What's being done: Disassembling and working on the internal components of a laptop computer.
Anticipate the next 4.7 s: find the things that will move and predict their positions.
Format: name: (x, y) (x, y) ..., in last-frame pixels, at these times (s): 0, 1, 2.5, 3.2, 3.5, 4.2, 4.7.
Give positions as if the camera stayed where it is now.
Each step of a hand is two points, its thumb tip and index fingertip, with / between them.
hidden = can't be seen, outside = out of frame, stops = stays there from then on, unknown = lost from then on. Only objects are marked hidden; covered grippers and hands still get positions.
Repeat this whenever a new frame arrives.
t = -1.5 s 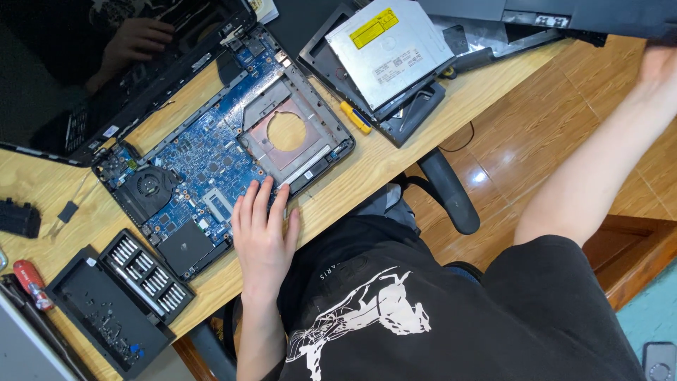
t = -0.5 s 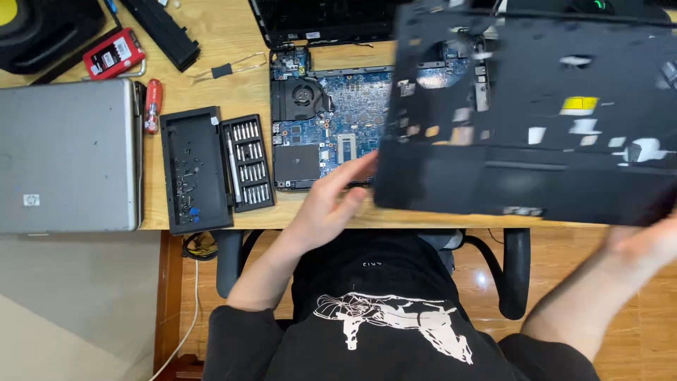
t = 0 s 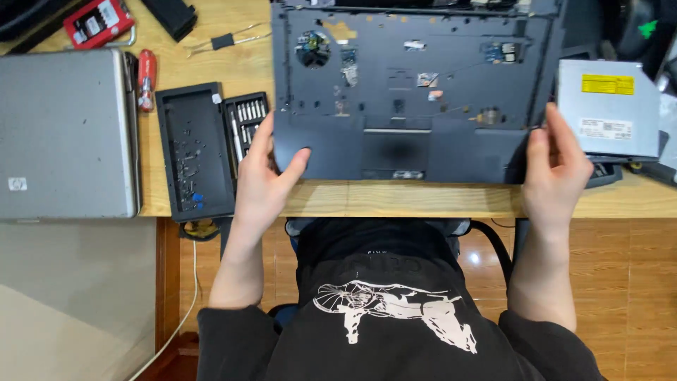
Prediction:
black laptop palmrest cover: (415, 93) (402, 104) (400, 100) (401, 97) (392, 110) (392, 103) (398, 101)
left hand: (306, 152)/(283, 109) (310, 149)/(284, 125) (340, 102)/(328, 42) (398, 176)/(407, 137) (356, 185)/(339, 133) (445, 171)/(457, 128) (458, 167)/(474, 130)
right hand: (536, 133)/(547, 113) (500, 132)/(521, 105) (424, 94)/(438, 45) (428, 158)/(421, 130) (460, 170)/(446, 150) (480, 161)/(488, 156) (532, 138)/(542, 126)

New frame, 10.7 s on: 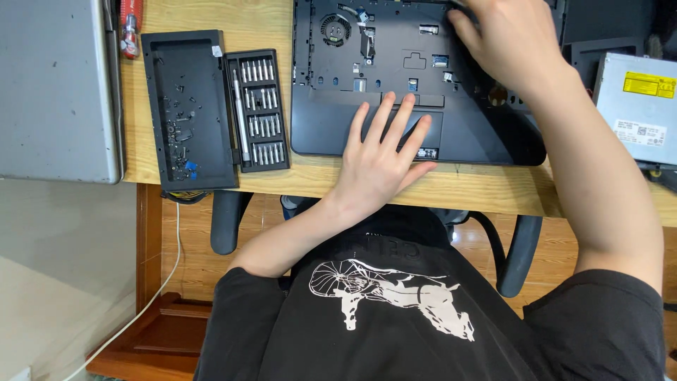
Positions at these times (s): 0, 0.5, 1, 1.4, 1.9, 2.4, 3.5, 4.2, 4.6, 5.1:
black laptop palmrest cover: (423, 76) (421, 78) (418, 79) (421, 77) (417, 77) (414, 72) (409, 74) (410, 65) (420, 69) (415, 71)
small yellow-handled screwdriver: hidden hidden hidden (383, 70) (470, 102) (489, 135) (433, 44) outside outside outside
left hand: (431, 166)/(425, 118) (433, 164)/(423, 116) (431, 164)/(422, 115) (432, 163)/(423, 114) (379, 110)/(358, 60) (341, 45)/(338, 26) (328, 52)/(342, 15) (328, 55)/(346, 13) (343, 64)/(351, 27) (342, 64)/(351, 25)

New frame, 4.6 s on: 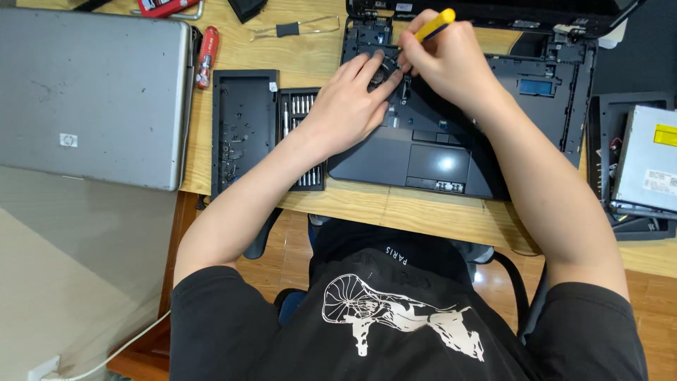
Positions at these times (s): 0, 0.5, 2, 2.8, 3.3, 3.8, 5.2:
black laptop palmrest cover: (457, 116) (453, 117) (451, 117) (447, 118) (447, 116) (443, 119) (453, 124)
small yellow-handled screwdriver: (432, 28) (433, 32) (435, 40) (423, 48) (430, 43) hidden (557, 203)
left hand: (384, 103)/(396, 72) (383, 103)/(396, 71) (382, 105)/(393, 72) (381, 104)/(393, 71) (382, 105)/(395, 73) (380, 95)/(387, 63) (400, 187)/(426, 163)
right hand: (405, 36)/(405, 43) (408, 37)/(405, 44) (414, 43)/(409, 49) (408, 54)/(408, 52) (417, 43)/(408, 48) (495, 56)/(488, 70) (573, 196)/(570, 179)

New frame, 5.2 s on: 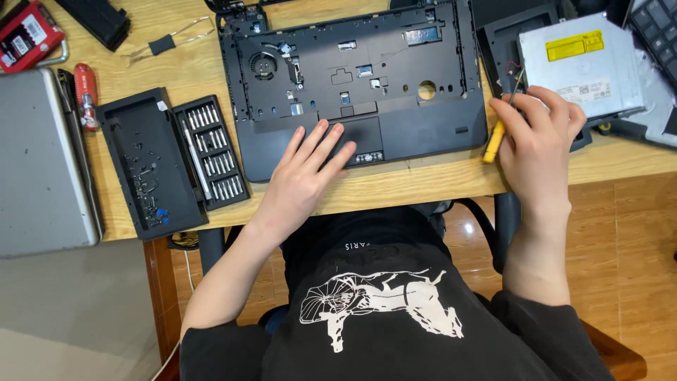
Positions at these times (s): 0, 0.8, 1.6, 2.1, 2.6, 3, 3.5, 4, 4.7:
small yellow-handled screwdriver: (495, 138) (506, 141) (485, 45) (270, 50) (401, 75) (492, 92) stops
silver optical drive with yellow label: (582, 68) (582, 68) (582, 68) (582, 68) (582, 68) (582, 68) (582, 68) (582, 68) (569, 89)
left hand: (337, 174)/(350, 142) (388, 195)/(394, 164) (400, 196)/(410, 163) (398, 201)/(404, 171) (395, 204)/(403, 182) (393, 204)/(402, 178) (398, 232)/(412, 213) (422, 245)/(430, 237) (435, 220)/(456, 211)
right hand: (508, 126)/(498, 110) (521, 118)/(569, 79) (515, 22)/(507, 19) (292, 42)/(287, 37) unknown

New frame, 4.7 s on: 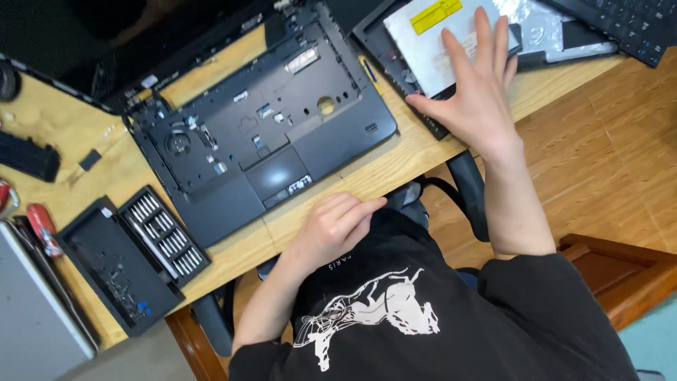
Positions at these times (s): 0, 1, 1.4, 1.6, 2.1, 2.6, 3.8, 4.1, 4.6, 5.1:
silver optical drive with yellow label: (444, 44) outside (557, 11) (549, 23) (549, 23) (549, 23) (549, 23) (549, 23) hidden hidden
left hand: (368, 218)/(380, 204) (369, 219)/(378, 205) (363, 224)/(380, 195) (355, 223)/(371, 193) (268, 289)/(264, 278) (236, 317)/(202, 313) (286, 200)/(289, 185) (271, 189)/(269, 175) (163, 248)/(146, 240) unknown
right hand: (413, 104)/(450, 33) outside/(592, 6) outside (510, 28)/(498, 16) (469, 199)/(477, 197) (464, 200)/(479, 169) (422, 118)/(417, 111) (419, 90)/(430, 63) (392, 123)/(384, 122) (351, 155)/(346, 158)

